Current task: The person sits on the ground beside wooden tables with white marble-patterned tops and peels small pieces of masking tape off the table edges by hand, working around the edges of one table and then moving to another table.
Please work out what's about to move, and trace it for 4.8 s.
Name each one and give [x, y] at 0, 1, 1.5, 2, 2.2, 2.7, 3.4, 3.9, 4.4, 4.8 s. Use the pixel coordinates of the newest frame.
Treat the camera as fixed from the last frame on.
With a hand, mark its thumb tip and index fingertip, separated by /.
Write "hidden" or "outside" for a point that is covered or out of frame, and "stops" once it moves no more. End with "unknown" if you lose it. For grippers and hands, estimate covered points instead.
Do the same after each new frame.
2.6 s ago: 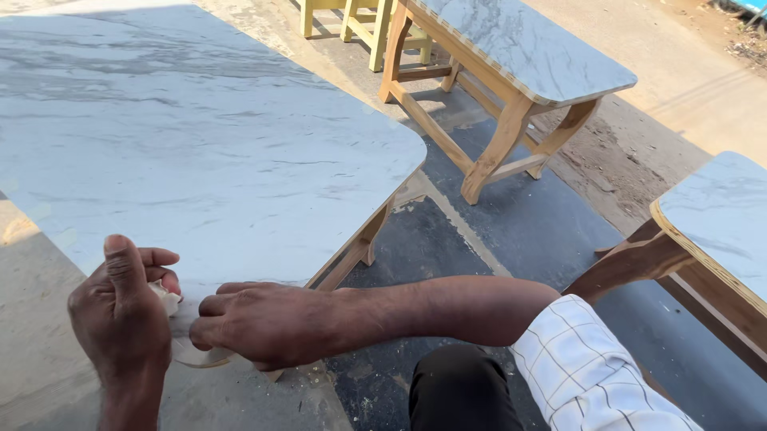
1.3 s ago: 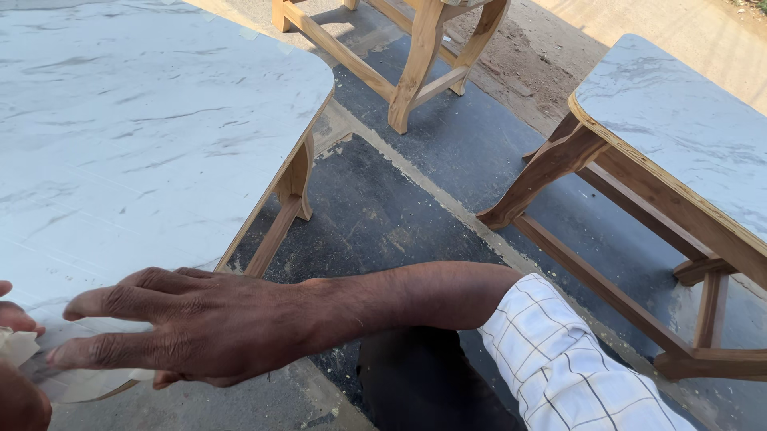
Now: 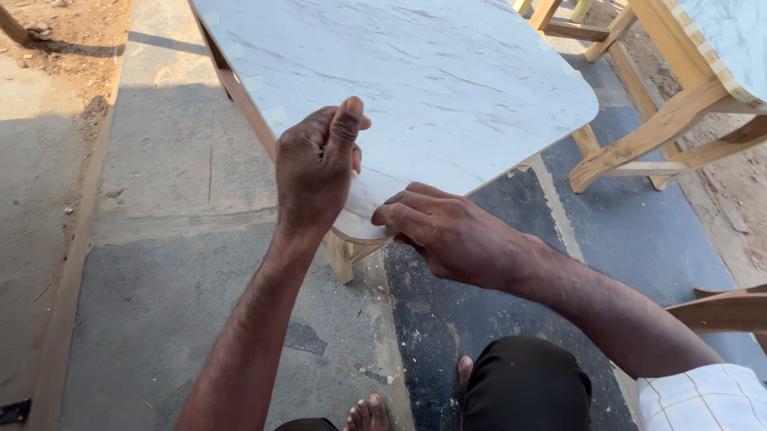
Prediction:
marble-patterned wooden table: [389, 78] [389, 78] [389, 78] [389, 78] [389, 78] [394, 65] [464, 35] outside stops
crumpled wad of masking tape: hidden hidden [331, 150] [282, 241] [317, 221] [375, 186] [440, 147] hidden hidden hidden
small piece of masking tape: hidden [373, 228] [373, 247] hidden hidden hidden hidden hidden hidden hidden
left hand: [363, 106]/[366, 142] [351, 120]/[357, 153] [353, 109]/[360, 138] [282, 199]/[296, 202] [170, 108]/[200, 152] [282, 76]/[284, 95] [469, 112]/[460, 133] [545, 20]/[504, 78] [538, 57]/[535, 42] [534, 53]/[530, 48]
right hand: [397, 240]/[378, 225] [394, 245]/[370, 228] [390, 276]/[382, 269] [446, 257]/[436, 245] [475, 207]/[449, 200] [492, 175]/[472, 185] [648, 118]/[652, 109] [626, 186]/[614, 153] [622, 204]/[606, 179] [621, 207]/[602, 186]

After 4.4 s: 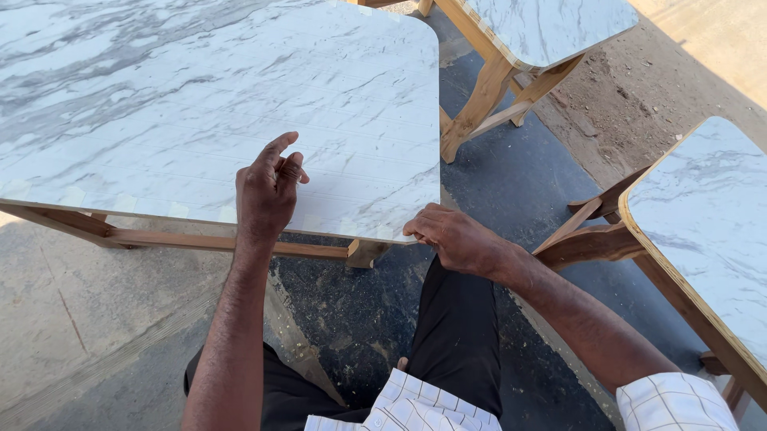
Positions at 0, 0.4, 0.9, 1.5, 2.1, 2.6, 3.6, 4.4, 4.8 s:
crumpled wad of masking tape: hidden hidden hidden [268, 176] hidden hidden hidden [293, 178] [318, 229]
small piece of masking tape: hidden hidden [410, 231] [411, 251] hidden hidden hidden hidden hidden
small piece of masking tape: [382, 227] [382, 227] [382, 227] [382, 227] hidden hidden hidden [344, 265] hidden
left hand: [299, 156]/[295, 138] [292, 157]/[292, 147] [287, 159]/[288, 150] [297, 159]/[285, 146] [372, 265]/[371, 249] [282, 164]/[300, 196] [287, 152]/[312, 176] [281, 169]/[292, 152] [317, 199]/[324, 188]
right hand: [420, 244]/[402, 227] [421, 244]/[403, 232] [414, 240]/[407, 238] [419, 264]/[419, 265] [382, 282]/[373, 260] [384, 238]/[373, 229] [395, 230]/[381, 205] [362, 299]/[345, 274] [378, 218]/[374, 189]

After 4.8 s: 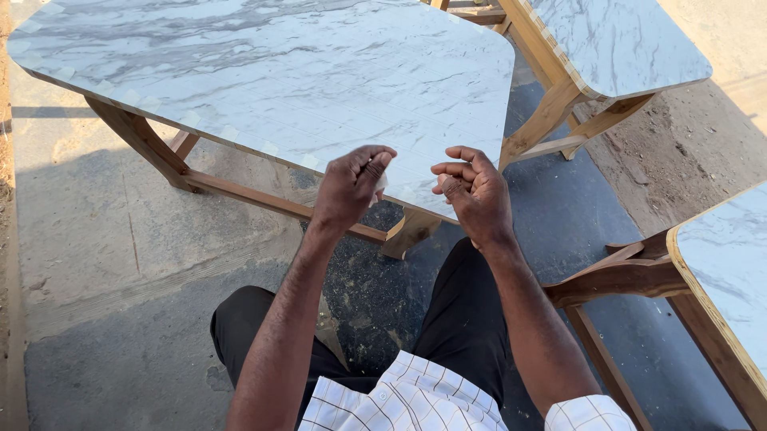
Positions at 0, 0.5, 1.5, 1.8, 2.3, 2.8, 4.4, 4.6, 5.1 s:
crumpled wad of masking tape: [379, 187] hidden hidden hidden [349, 138] [352, 215] hidden hidden [342, 150]
small piece of masking tape: hidden [380, 183] [380, 183] [380, 183] [380, 183] [380, 183] hidden hidden [411, 215]
left hand: [387, 156]/[390, 155] [351, 109]/[346, 95] [354, 111]/[357, 114] [356, 107]/[359, 126] [337, 110]/[363, 112] [354, 182]/[357, 180] [359, 88]/[371, 112] [359, 114]/[370, 137] [360, 119]/[366, 141]
right hand: [432, 189]/[432, 164] [407, 194]/[403, 188] [415, 195]/[407, 187] [410, 210]/[406, 187] [379, 251]/[376, 225] [433, 200]/[434, 176] [359, 203]/[359, 191] [431, 220]/[438, 207] [410, 227]/[413, 224]

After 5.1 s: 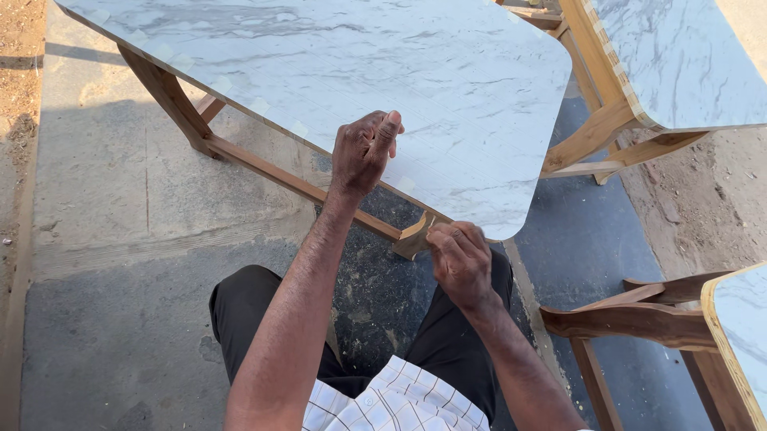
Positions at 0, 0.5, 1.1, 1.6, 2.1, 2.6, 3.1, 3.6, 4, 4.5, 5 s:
crumpled wad of masking tape: [370, 145] [369, 195] [375, 205] [379, 214] hidden hidden hidden hidden hidden [348, 160] hidden
small piece of masking tape: [406, 186] [406, 186] [406, 186] [406, 186] hidden hidden hidden hidden hidden [336, 216] hidden
left hand: [396, 115]/[397, 139] [378, 194]/[375, 154] [377, 233]/[383, 225] [379, 202]/[387, 187] [367, 80]/[375, 110] [369, 79]/[372, 107] [369, 81]/[370, 107] [369, 76]/[372, 102] [366, 78]/[370, 102] [340, 159]/[367, 118] [270, 96]/[279, 87]
right hand: [428, 237]/[431, 235] [436, 233]/[428, 229] [380, 264]/[376, 247] [413, 250]/[416, 208] [406, 179]/[397, 170] [412, 179]/[400, 166] [409, 172]/[398, 162] [411, 180]/[406, 166] [408, 214]/[402, 204] [371, 232]/[356, 206] [374, 170]/[368, 157]

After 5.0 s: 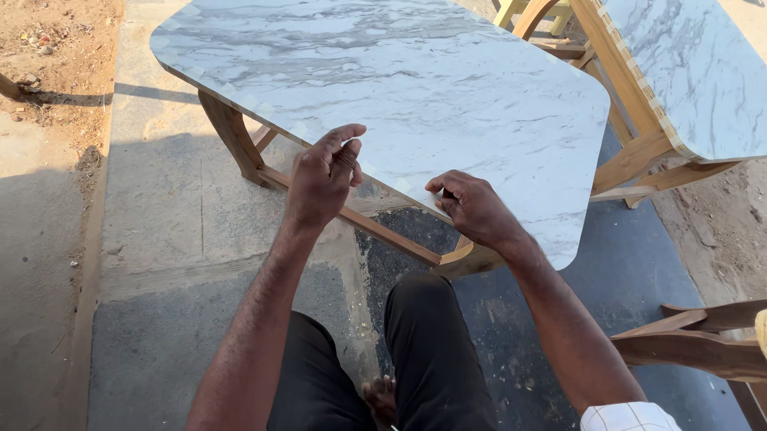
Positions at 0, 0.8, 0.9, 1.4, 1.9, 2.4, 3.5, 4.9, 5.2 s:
crumpled wad of masking tape: hidden hidden hidden [327, 137] [326, 138] [316, 214] hidden hidden [316, 136]
small piece of masking tape: hidden hidden hidden hidden [415, 235] [306, 264] hidden hidden hidden
small piece of masking tape: [393, 197] [393, 197] [393, 197] [393, 197] [393, 197] [393, 197] hidden [400, 203] [384, 220]
left hand: [359, 141]/[362, 131] [360, 107]/[358, 124] [361, 107]/[359, 123] [348, 113]/[348, 135] [345, 116]/[349, 137] [311, 226]/[337, 190] [321, 104]/[338, 139] [321, 109]/[337, 142] [309, 116]/[334, 109]
right hand: [436, 201]/[429, 188] [436, 225]/[418, 211] [432, 217]/[420, 208] [419, 224]/[416, 205] [415, 244]/[415, 234] [325, 273]/[327, 248] [395, 202]/[388, 191] [395, 210]/[390, 195] [373, 246]/[367, 229]

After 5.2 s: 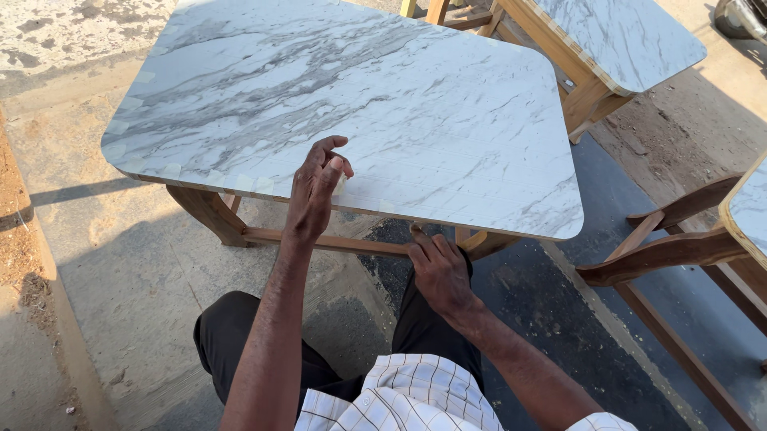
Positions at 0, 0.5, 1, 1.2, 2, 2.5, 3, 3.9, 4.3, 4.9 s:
crumpled wad of masking tape: [340, 177] hidden hidden hidden [309, 164] [285, 179] [311, 276] hidden hidden [233, 169]
left hand: [337, 163]/[341, 144] [351, 251]/[348, 239] [311, 130]/[318, 140] [313, 131]/[320, 147] [302, 144]/[310, 131] [280, 173]/[291, 158] [310, 259]/[311, 242] [269, 136]/[270, 126] [267, 142]/[270, 132] [248, 163]/[256, 158]
right hand: [414, 257]/[405, 243] [390, 235]/[386, 217] [391, 202]/[384, 196] [391, 200]/[379, 190] [391, 207]/[381, 192] [389, 228]/[383, 225] [339, 277]/[326, 260] [350, 190]/[337, 180] [350, 194]/[334, 183] [333, 223]/[314, 197]

